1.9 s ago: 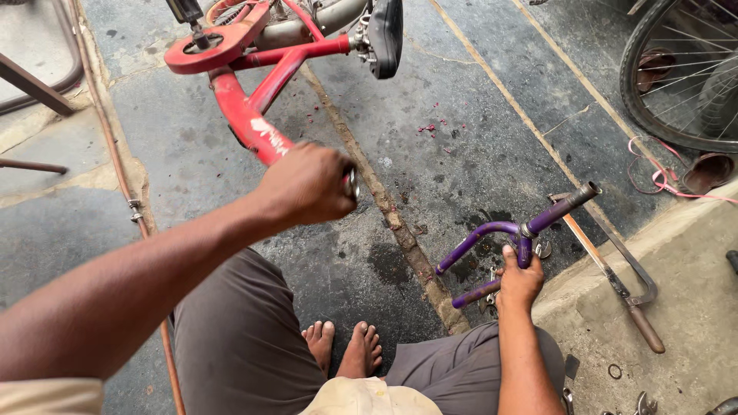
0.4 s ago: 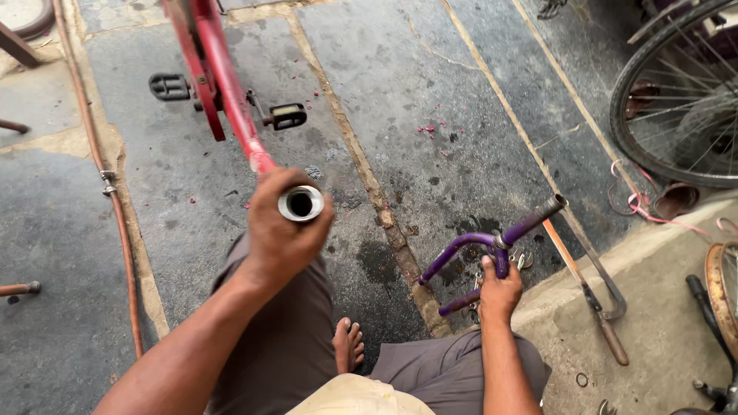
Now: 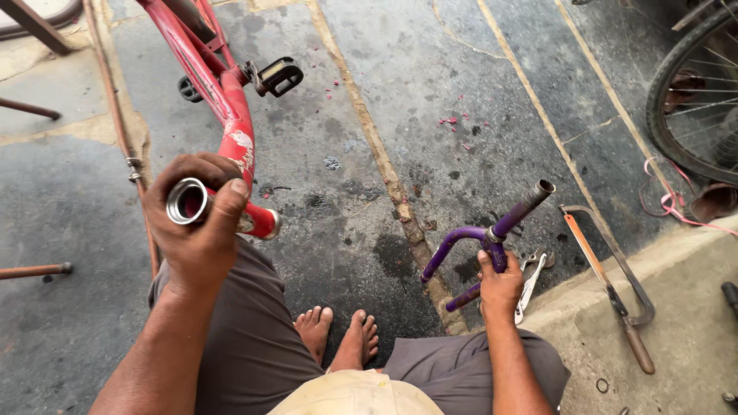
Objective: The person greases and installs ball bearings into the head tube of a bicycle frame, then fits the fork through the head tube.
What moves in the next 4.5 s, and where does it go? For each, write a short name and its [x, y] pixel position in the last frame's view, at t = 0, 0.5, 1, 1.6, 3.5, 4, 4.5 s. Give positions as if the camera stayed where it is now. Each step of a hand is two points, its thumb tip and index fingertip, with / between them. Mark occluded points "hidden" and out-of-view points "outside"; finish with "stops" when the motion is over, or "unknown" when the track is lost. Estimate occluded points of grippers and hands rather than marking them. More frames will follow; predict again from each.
red bicycle frame: [227, 98] [239, 97] [235, 111] [251, 119] hidden [282, 131] [298, 141]
purple bicycle fork: [491, 239] [447, 244] [427, 239] [393, 239] [351, 225] [350, 209] [365, 218]
left hand: [241, 185]/[227, 193] [242, 144]/[224, 153] [203, 105]/[186, 99] [243, 85]/[239, 88] unknown
right hand: [480, 251]/[487, 255] [435, 263]/[444, 264] [414, 262]/[422, 258] [389, 266]/[395, 261] [323, 247]/[330, 237] [315, 228]/[327, 219] [322, 237]/[333, 230]

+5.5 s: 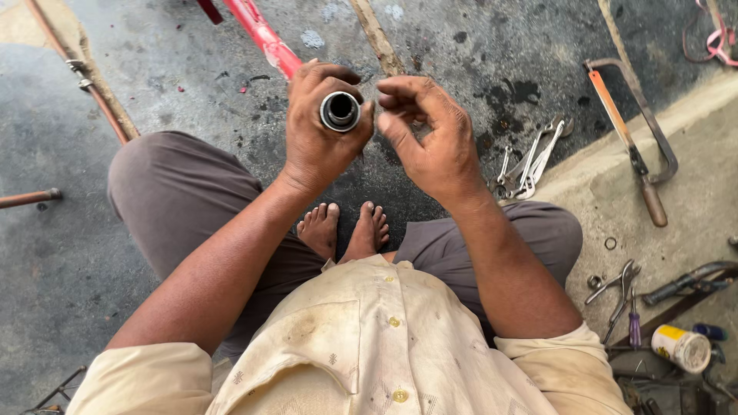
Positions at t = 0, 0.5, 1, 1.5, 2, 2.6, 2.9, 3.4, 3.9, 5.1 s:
red bicycle frame: [263, 38] [250, 57] [291, 68] hidden hidden [289, 116] [285, 45] [275, 57] [286, 63] [241, 21]
purple bicycle fork: [341, 111] [335, 162] [355, 138] [310, 120] [296, 123] [338, 134] [367, 147] [367, 150] [366, 156] [355, 138]
ball bearing retainer ring: hidden hidden hidden hidden [537, 278] [565, 271] [533, 181] [350, 126] [387, 124] [337, 106]
silver threaded headset race: hidden hidden hidden hidden [508, 258] hidden hidden hidden hidden [612, 179]
left hand: [369, 108]/[355, 100] [370, 175]/[336, 143] [359, 153]/[350, 132] [301, 136]/[296, 139] [283, 136]/[277, 144] [351, 144]/[337, 133] [375, 159]/[361, 148] [370, 161]/[353, 153] [371, 163]/[360, 147] [361, 146]/[344, 139]
right hand: [380, 119]/[388, 92] [351, 149]/[351, 112] [460, 194]/[482, 160] [610, 290]/[622, 285] [529, 279]/[543, 262] [551, 275]/[576, 259] [523, 195]/[546, 166] [358, 147]/[352, 106] [377, 166]/[370, 81] [603, 181]/[626, 173]

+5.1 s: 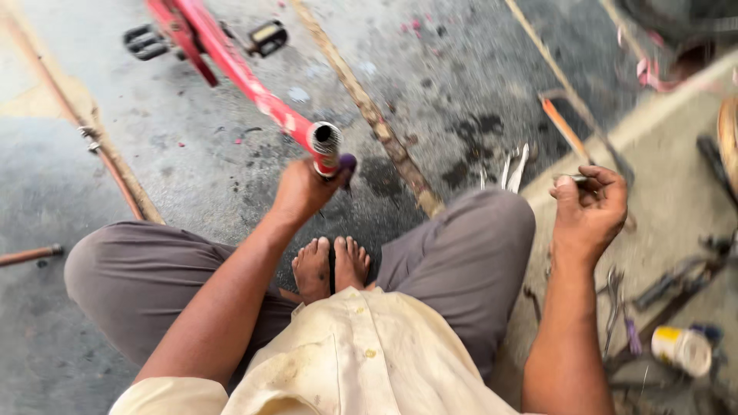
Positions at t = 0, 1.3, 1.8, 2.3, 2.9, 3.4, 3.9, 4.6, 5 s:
red bicycle frame: [236, 71] [257, 95] [259, 98] [259, 99] [259, 102] [260, 98] [246, 80] [230, 59] [240, 59]
silver threaded headset race: [571, 179] [304, 143] [310, 143] [314, 143] [294, 150] [288, 147] [299, 147] [322, 128] [314, 125]
left hand: [348, 172]/[332, 167] [346, 177]/[333, 169] [345, 179]/[331, 171] [346, 178]/[329, 169] [347, 178]/[333, 169] [346, 177]/[334, 166] [347, 170]/[336, 166] [349, 162]/[341, 148] [345, 162]/[340, 149]
right hand: [565, 183]/[583, 174] [324, 168]/[294, 130] [320, 176]/[330, 130] [329, 175]/[350, 125] [325, 181]/[295, 136] [310, 180]/[289, 132] [330, 170]/[312, 128] [328, 148]/[344, 107] [323, 138]/[344, 109]

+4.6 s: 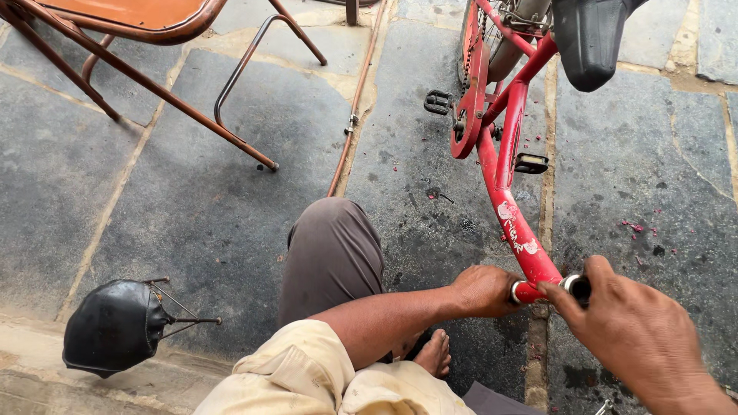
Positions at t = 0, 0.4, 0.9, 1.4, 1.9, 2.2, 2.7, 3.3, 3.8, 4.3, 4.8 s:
right hand: [554, 299]/[590, 283] [558, 290]/[597, 287] [550, 288]/[592, 286] [557, 275]/[581, 261] [553, 286]/[598, 286] [562, 303]/[577, 272] [555, 296]/[574, 274] [556, 288]/[587, 280] [551, 291]/[592, 289] [548, 292]/[590, 275] [550, 295]/[577, 257]

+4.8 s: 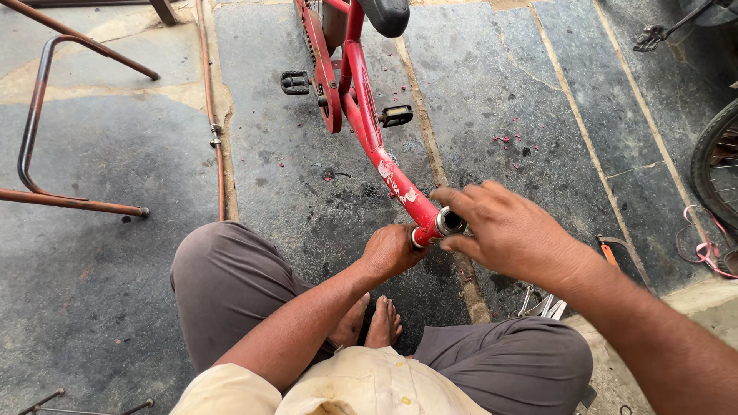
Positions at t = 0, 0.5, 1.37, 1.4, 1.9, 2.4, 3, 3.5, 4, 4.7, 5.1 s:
red bicycle frame: [371, 143] [371, 144] [372, 144] [372, 144] [373, 145] [373, 145] [376, 151] [377, 153] [379, 159] [384, 164] [389, 163]
silver threaded headset race: [451, 221] [448, 223] [448, 219] [449, 219] [450, 219] [448, 226] [450, 223] [451, 225] [445, 230] [467, 219] [472, 220]
right hand: [434, 246]/[446, 200] [439, 249]/[450, 211] [441, 240]/[466, 217] [442, 238]/[471, 220] [437, 240]/[456, 205] [443, 253]/[438, 200] [445, 248]/[467, 219] [448, 254]/[450, 201] [440, 250]/[432, 209] [466, 241]/[497, 218] [466, 247]/[498, 223]

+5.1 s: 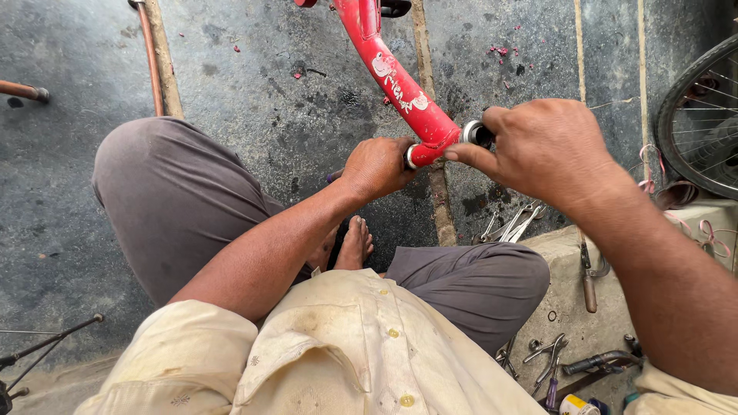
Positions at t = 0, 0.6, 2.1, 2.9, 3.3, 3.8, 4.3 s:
red bicycle frame: [375, 52] [376, 54] [371, 52] [366, 55] [367, 42] [397, 9] outside
purple bicycle fork: [337, 176] hidden hidden [391, 156] [380, 156] [392, 143] [467, 119]
silver threaded headset race: [476, 135] [457, 149] [455, 139] [445, 134] [426, 133] [446, 86] outside
left hand: [415, 171]/[409, 153] [411, 174]/[412, 155] [412, 172]/[411, 149] [411, 176]/[407, 146] [404, 174]/[390, 155] [417, 160]/[403, 134] [509, 150]/[442, 74]
right hand: [466, 166]/[504, 141] [443, 184]/[452, 124] [433, 163]/[469, 123] [421, 176]/[435, 101] [405, 149]/[409, 131] [422, 102]/[460, 57] outside

